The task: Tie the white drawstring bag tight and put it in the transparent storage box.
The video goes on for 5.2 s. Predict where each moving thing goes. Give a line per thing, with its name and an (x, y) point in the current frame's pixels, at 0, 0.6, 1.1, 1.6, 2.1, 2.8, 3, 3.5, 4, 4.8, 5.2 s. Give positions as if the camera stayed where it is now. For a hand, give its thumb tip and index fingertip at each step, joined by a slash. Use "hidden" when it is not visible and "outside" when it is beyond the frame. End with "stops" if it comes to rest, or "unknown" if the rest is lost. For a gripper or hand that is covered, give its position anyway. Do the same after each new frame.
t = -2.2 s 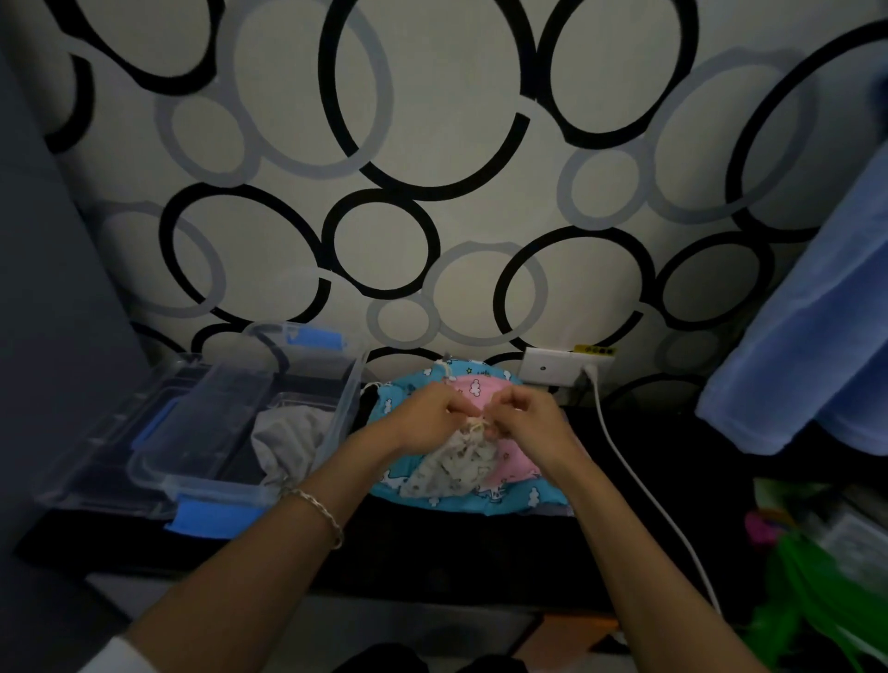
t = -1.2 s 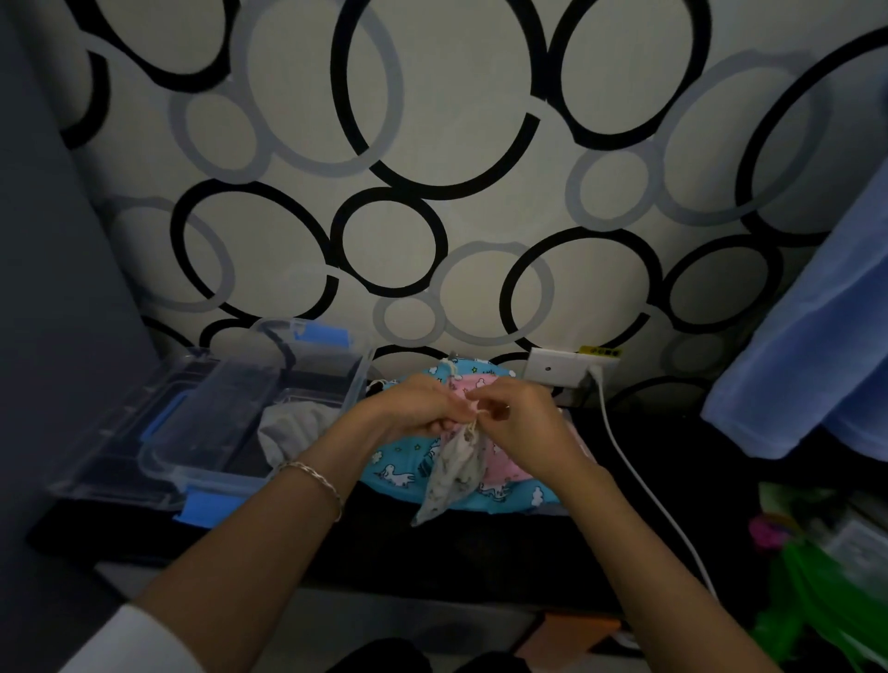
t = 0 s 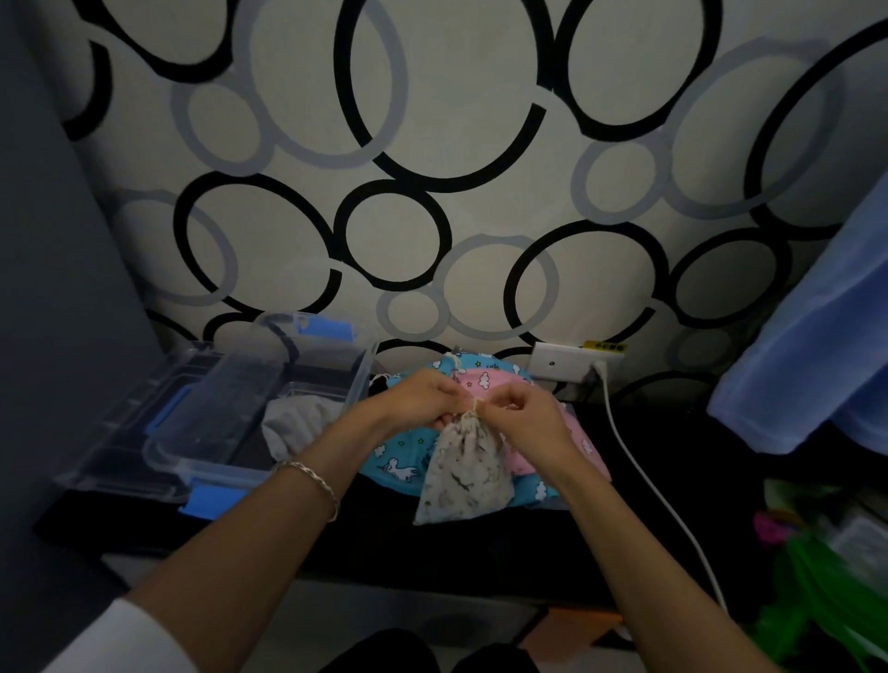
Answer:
left hand: (467, 404)/(478, 412) (478, 406)/(481, 416) (467, 400)/(472, 402) (471, 395)/(479, 401) (478, 400)/(482, 403) (493, 382)/(486, 360) (489, 404)/(498, 399) (490, 420)/(484, 405) (489, 416)/(491, 422) (485, 424)/(484, 437) (483, 419)/(483, 431)
right hand: (475, 406)/(482, 405) (473, 407)/(476, 404) (500, 411)/(499, 426) (498, 399)/(494, 428) (489, 407)/(487, 405) (487, 411)/(482, 414) (487, 413)/(483, 417) (490, 410)/(488, 409) (492, 406)/(487, 404) (489, 428)/(473, 407) (489, 416)/(495, 433)

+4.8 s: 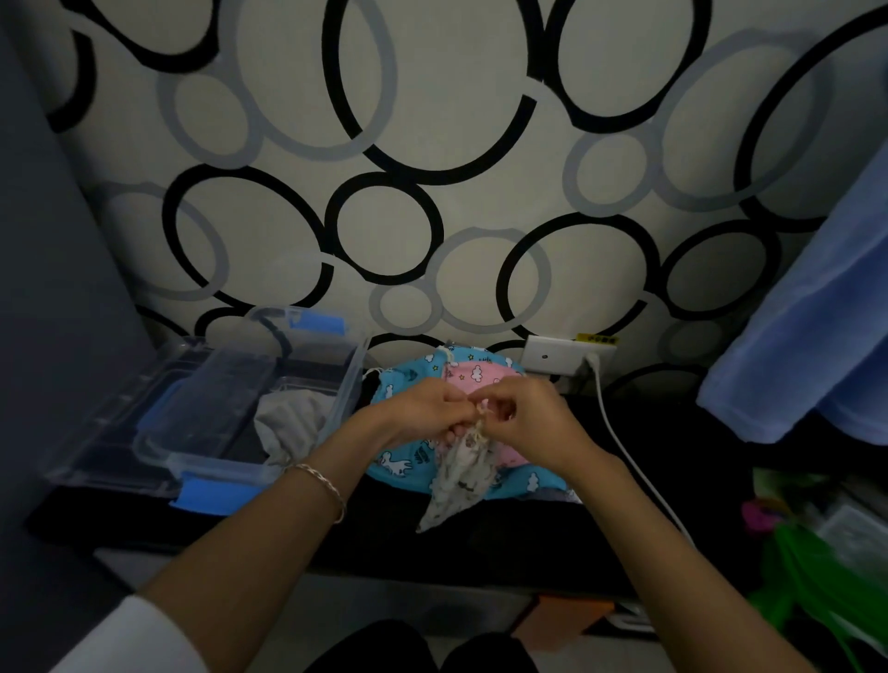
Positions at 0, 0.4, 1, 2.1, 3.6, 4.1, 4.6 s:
white patterned drawstring bag: (463, 475) (462, 472) (458, 468) (459, 461) (460, 458) (454, 456) (444, 431)
left hand: (477, 416)/(475, 429) (474, 411)/(474, 423) (473, 406)/(477, 412) (463, 397)/(469, 404) (459, 394)/(466, 396) (441, 393)/(447, 395) (446, 375)/(450, 381)
right hand: (481, 420)/(464, 399) (480, 408)/(487, 425) (479, 412)/(476, 425) (472, 395)/(471, 388) (489, 396)/(484, 406) (492, 407)/(487, 420) (453, 399)/(446, 391)

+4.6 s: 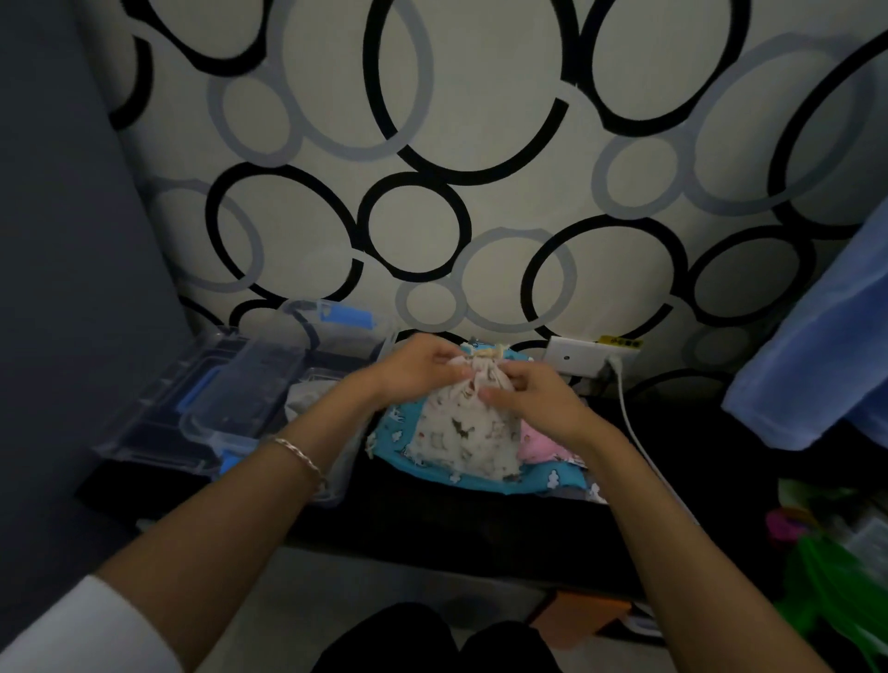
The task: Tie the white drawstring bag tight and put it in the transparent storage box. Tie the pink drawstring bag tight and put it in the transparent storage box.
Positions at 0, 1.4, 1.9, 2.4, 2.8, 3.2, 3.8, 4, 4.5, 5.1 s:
white patterned drawstring bag: (469, 423) (287, 310) (277, 417) (311, 408) stops
pink unicorn drawstring bag: (538, 440) (538, 440) (538, 440) (538, 440) (537, 412) (544, 411) (602, 380) (593, 375) (517, 435) (501, 428)
left hand: (473, 369)/(476, 375) (276, 439)/(262, 436) (287, 401)/(284, 394) (308, 380)/(308, 385) (476, 401)/(494, 358) (488, 361)/(483, 369) (488, 304)/(490, 315) (429, 267)/(426, 278) (563, 268)/(561, 289) (545, 257)/(558, 276)
right hand: (479, 392)/(472, 384) (311, 327)/(313, 327) (307, 437)/(312, 424) (337, 361)/(327, 368) (457, 447)/(478, 461) (531, 419)/(525, 426) (700, 323)/(683, 316) (761, 311)/(742, 299) (627, 229)/(615, 217) (521, 356)/(517, 352)

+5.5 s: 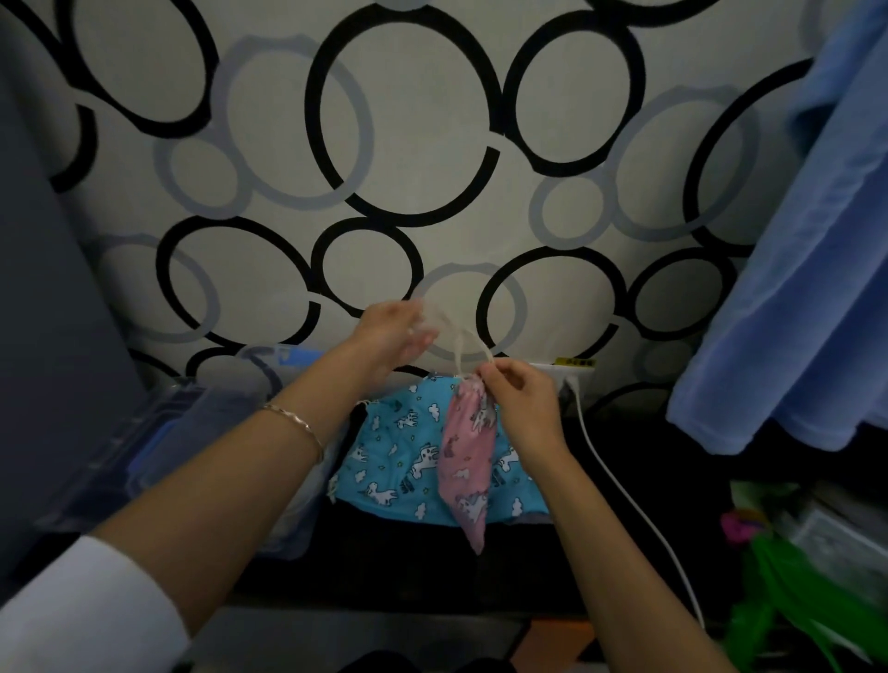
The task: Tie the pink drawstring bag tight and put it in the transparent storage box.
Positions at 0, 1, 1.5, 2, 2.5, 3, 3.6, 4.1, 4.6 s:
pink unicorn drawstring bag: (468, 455) (469, 462) (461, 469) (464, 470) (472, 468) (481, 465) (480, 462) (472, 481) (473, 479)
left hand: (427, 304)/(435, 312) (455, 391)/(456, 416) (443, 405)/(448, 428) (484, 367)/(475, 402) (486, 378)/(476, 383) (481, 347)/(479, 367) (482, 362)/(479, 376) (479, 387)/(476, 399) (499, 379)/(489, 387)
right hand: (482, 366)/(473, 373) (479, 364)/(477, 367) (480, 377)/(474, 380) (476, 388)/(474, 379) (480, 384)/(471, 398) (473, 370)/(480, 360) (543, 353)/(522, 363) (488, 396)/(505, 419) (485, 389)/(478, 408)

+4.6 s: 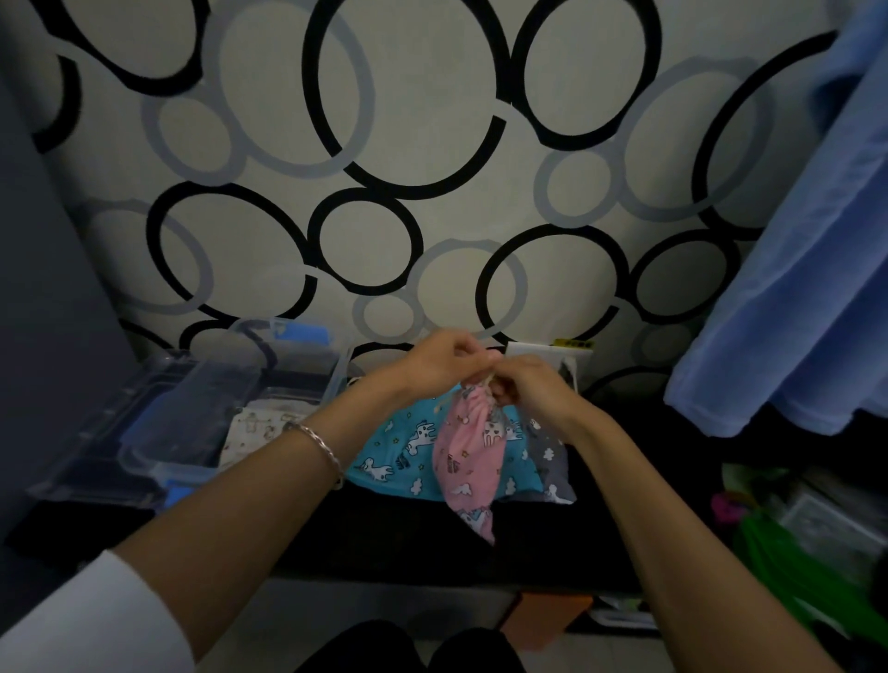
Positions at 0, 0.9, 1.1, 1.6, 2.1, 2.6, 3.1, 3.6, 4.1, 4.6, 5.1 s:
left hand: (499, 357)/(489, 365) (480, 376)/(479, 379) (474, 375)/(474, 375) (472, 380)/(470, 387) (479, 370)/(479, 376) (468, 361)/(467, 378) (447, 359)/(449, 364) (457, 363)/(460, 374) (465, 374)/(467, 379) (473, 363)/(459, 353) (468, 386)/(479, 375)
right hand: (484, 366)/(477, 385) (475, 359)/(473, 372) (468, 377)/(480, 363) (475, 384)/(466, 384) (476, 373)/(462, 378) (471, 368)/(468, 368) (494, 378)/(492, 395) (473, 369)/(474, 398) (479, 374)/(488, 367) (472, 379)/(465, 376) (472, 382)/(463, 381)

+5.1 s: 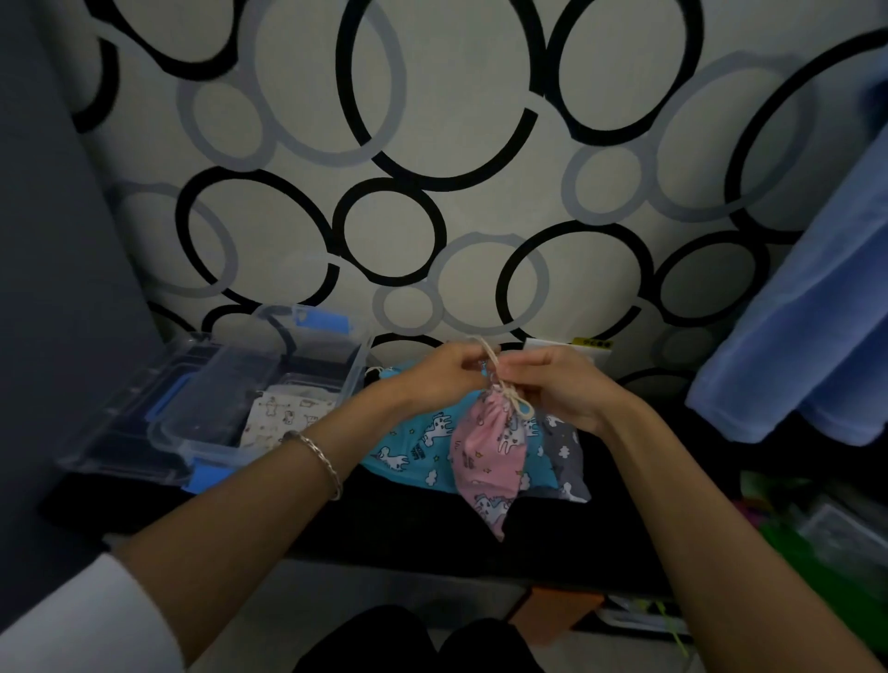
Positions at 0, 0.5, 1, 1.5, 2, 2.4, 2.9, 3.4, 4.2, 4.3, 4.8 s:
pink unicorn drawstring bag: (490, 457) (491, 457) (490, 459) (485, 459) (484, 460) (485, 458) (479, 457) (488, 449) (493, 445) (501, 436) (428, 358)
left hand: (490, 379)/(501, 369) (504, 377)/(512, 379) (507, 378)/(503, 382) (506, 385)/(500, 393) (515, 383)/(508, 388) (507, 376)/(506, 387) (497, 373)/(496, 383) (480, 365)/(481, 373) (500, 391)/(494, 384) (504, 375)/(493, 375) (376, 220)/(378, 235)
right hand: (495, 376)/(486, 374) (505, 379)/(495, 375) (513, 387)/(520, 380) (507, 383)/(496, 377) (514, 386)/(519, 402) (514, 394)/(509, 398) (495, 378)/(498, 378) (531, 376)/(536, 393) (501, 386)/(510, 376) (492, 399)/(499, 379) (414, 238)/(413, 253)

